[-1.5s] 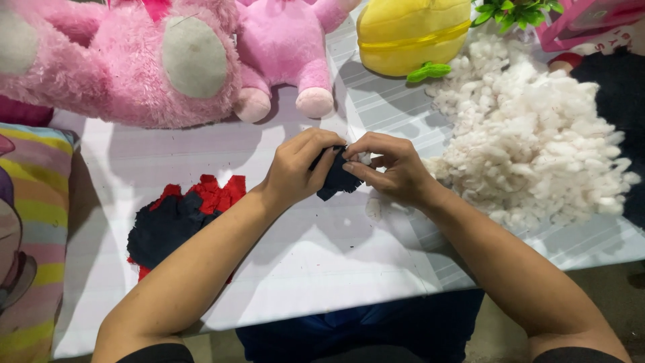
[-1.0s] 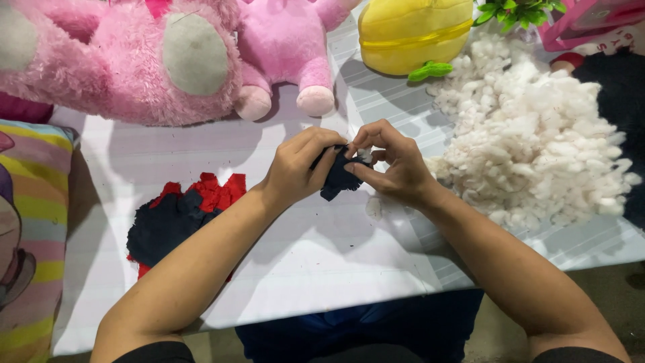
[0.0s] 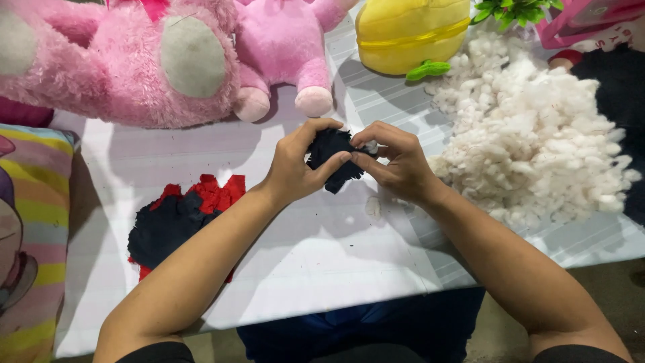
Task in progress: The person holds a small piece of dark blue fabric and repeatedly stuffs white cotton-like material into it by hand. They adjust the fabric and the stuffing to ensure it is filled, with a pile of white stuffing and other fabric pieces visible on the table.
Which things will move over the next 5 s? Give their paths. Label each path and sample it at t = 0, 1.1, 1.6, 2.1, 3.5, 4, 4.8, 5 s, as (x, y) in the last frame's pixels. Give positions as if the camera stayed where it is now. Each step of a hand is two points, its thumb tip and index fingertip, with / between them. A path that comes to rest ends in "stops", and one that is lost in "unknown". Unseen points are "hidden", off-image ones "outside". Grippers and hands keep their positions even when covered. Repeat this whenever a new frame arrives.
wispy tuft of white stuffing: (370, 147) (354, 134) (356, 142) (358, 143) stops
left hand: (348, 149)/(341, 124) (340, 145)/(345, 126) (345, 150)/(344, 135) (345, 153)/(343, 137) (346, 153)/(345, 139) (344, 153)/(348, 138) (345, 153)/(353, 130) (345, 153)/(354, 130)
right hand: (354, 154)/(348, 145) (364, 135)/(366, 130) (359, 140)/(358, 134) (355, 145)/(355, 138) (356, 147)/(353, 139) stops

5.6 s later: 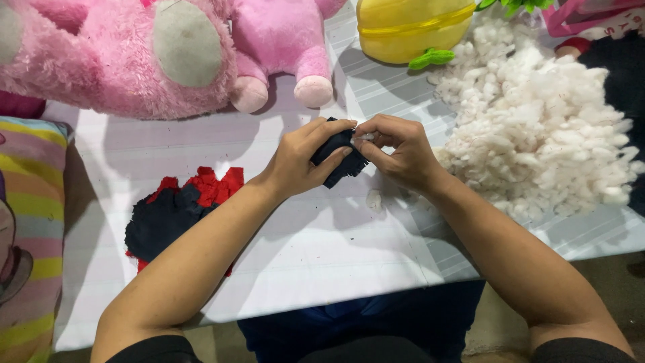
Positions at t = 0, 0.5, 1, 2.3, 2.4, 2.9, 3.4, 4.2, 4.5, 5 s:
small dark blue fabric piece: (339, 155) (338, 155) (341, 153) (345, 154) (348, 154) (348, 157) (360, 131) (436, 74) (368, 129) (355, 149)
small oval clump of white stuffing: (374, 200) (374, 200) (374, 200) (374, 200) (374, 200) (374, 200) (374, 200) (371, 202) (352, 150) (334, 161)
wispy tuft of white stuffing: (360, 139) (361, 141) (356, 141) (347, 142) (350, 140) (347, 140) hidden hidden hidden hidden
left hand: (349, 147)/(357, 122) (348, 147)/(353, 113) (346, 144)/(353, 127) (346, 146)/(350, 129) (340, 138)/(351, 126) (335, 137)/(347, 135) (342, 115)/(341, 96) (378, 209)/(377, 208) (359, 149)/(363, 150) (333, 160)/(340, 152)
right hand: (360, 139)/(352, 134) (360, 143)/(352, 136) (364, 137)/(353, 135) (354, 150)/(346, 140) (360, 145)/(352, 137) (346, 159)/(342, 143) (358, 132)/(367, 120) (439, 82)/(449, 78) (362, 130)/(375, 113) (354, 148)/(363, 140)

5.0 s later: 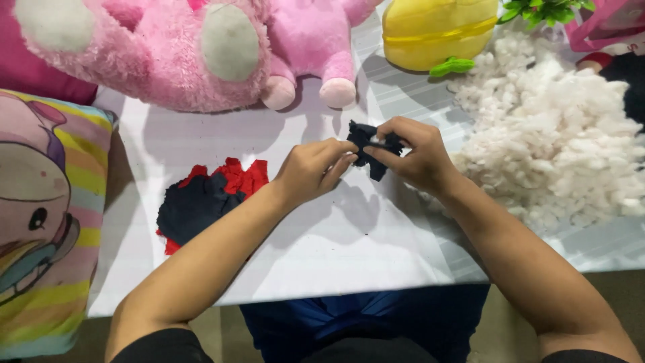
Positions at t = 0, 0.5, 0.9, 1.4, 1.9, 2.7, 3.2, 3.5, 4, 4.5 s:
small dark blue fabric piece: (373, 147) (362, 155) (362, 162) (348, 165) (351, 167) (352, 165) (347, 169) (341, 169) (353, 164) (353, 171)
left hand: (352, 156)/(359, 148) (347, 154)/(356, 149) (345, 150)/(359, 144) (345, 152)/(355, 147) (343, 160)/(357, 156) (343, 155)/(357, 150) (339, 152)/(352, 159) (338, 150)/(347, 156) (342, 154)/(352, 151) (346, 160)/(357, 157)
right hand: (372, 147)/(381, 139) (362, 162)/(367, 144) (385, 141)/(363, 142) (364, 164)/(360, 157) (365, 160)/(360, 157) (365, 156)/(362, 154) (365, 159)/(361, 159) (364, 164)/(359, 161) (363, 161)/(365, 155) (365, 172)/(358, 165)

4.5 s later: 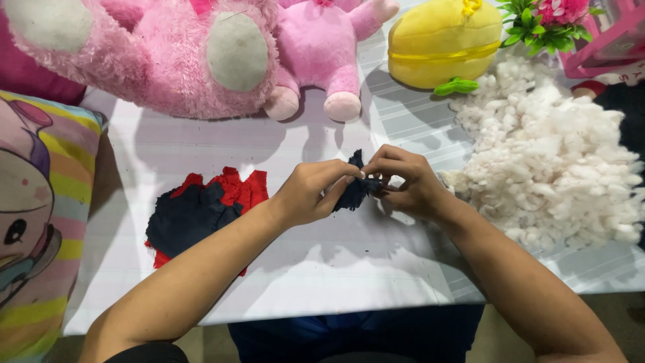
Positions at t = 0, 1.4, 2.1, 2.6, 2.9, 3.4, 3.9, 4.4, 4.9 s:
small dark blue fabric piece: (357, 188) (360, 172) (369, 189) (373, 188) (371, 194) (369, 196) (358, 193) (353, 192) (362, 186)
left hand: (350, 176)/(362, 174) (359, 179)/(359, 176) (366, 190)/(373, 192) (370, 187)/(376, 190) (370, 187)/(372, 192) (372, 197)/(377, 182) (359, 184)/(365, 173) (364, 185)/(367, 165) (350, 169)/(358, 159)
right hand: (368, 188)/(361, 181) (364, 181)/(371, 156) (380, 181)/(371, 160) (385, 179)/(375, 160) (380, 179)/(373, 163) (382, 174)/(380, 168) (366, 178)/(368, 172) stops

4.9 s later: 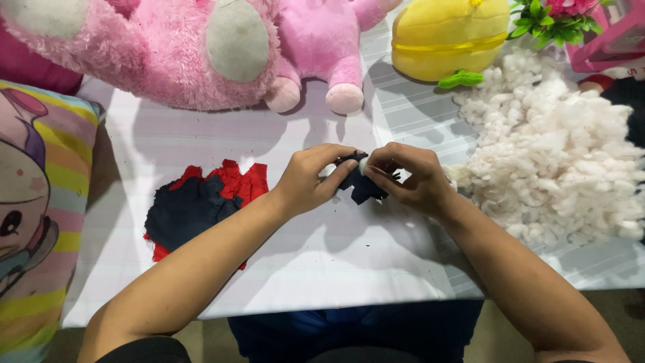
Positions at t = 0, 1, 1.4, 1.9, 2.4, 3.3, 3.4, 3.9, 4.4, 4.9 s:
small dark blue fabric piece: (365, 179) (360, 178) (358, 184) (357, 180) (358, 174) (351, 185) (355, 183) (359, 188) (358, 183) (357, 176)
left hand: (353, 162)/(361, 152) (349, 156)/(359, 154) (351, 159)/(359, 156) (348, 156)/(356, 153) (345, 152)/(354, 150) (354, 159)/(365, 159) (352, 157)/(362, 155) (355, 159)/(364, 159) (352, 157)/(362, 156) (344, 153)/(354, 150)
right hand: (369, 172)/(369, 168) (364, 179)/(362, 170) (365, 180)/(358, 175) (363, 176)/(358, 171) (364, 175)/(361, 166) (359, 182)/(357, 173) (356, 184)/(355, 168) (363, 183)/(362, 192) (363, 180)/(361, 177) (362, 178)/(363, 173)

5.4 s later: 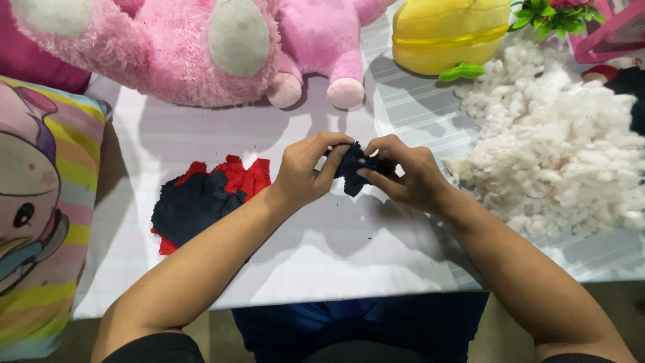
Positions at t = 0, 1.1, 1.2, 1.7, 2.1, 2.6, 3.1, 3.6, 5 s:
small dark blue fabric piece: (360, 168) (355, 170) (354, 170) (355, 181) (356, 172) (360, 167) (425, 106) (394, 119) (426, 128)
left hand: (345, 145)/(353, 142) (344, 146)/(353, 144) (343, 147)/(353, 145) (352, 153)/(361, 154) (346, 150)/(354, 147) (359, 155)/(359, 140) (371, 182)/(374, 163) (366, 175)/(361, 175) (211, 197)/(196, 159)
right hand: (367, 171)/(366, 155) (366, 172)/(365, 168) (367, 174)/(361, 168) (361, 183)/(362, 179) (364, 176)/(357, 173) (368, 169)/(364, 164) (442, 103)/(442, 125) (396, 118)/(409, 119) (443, 132)/(456, 130)

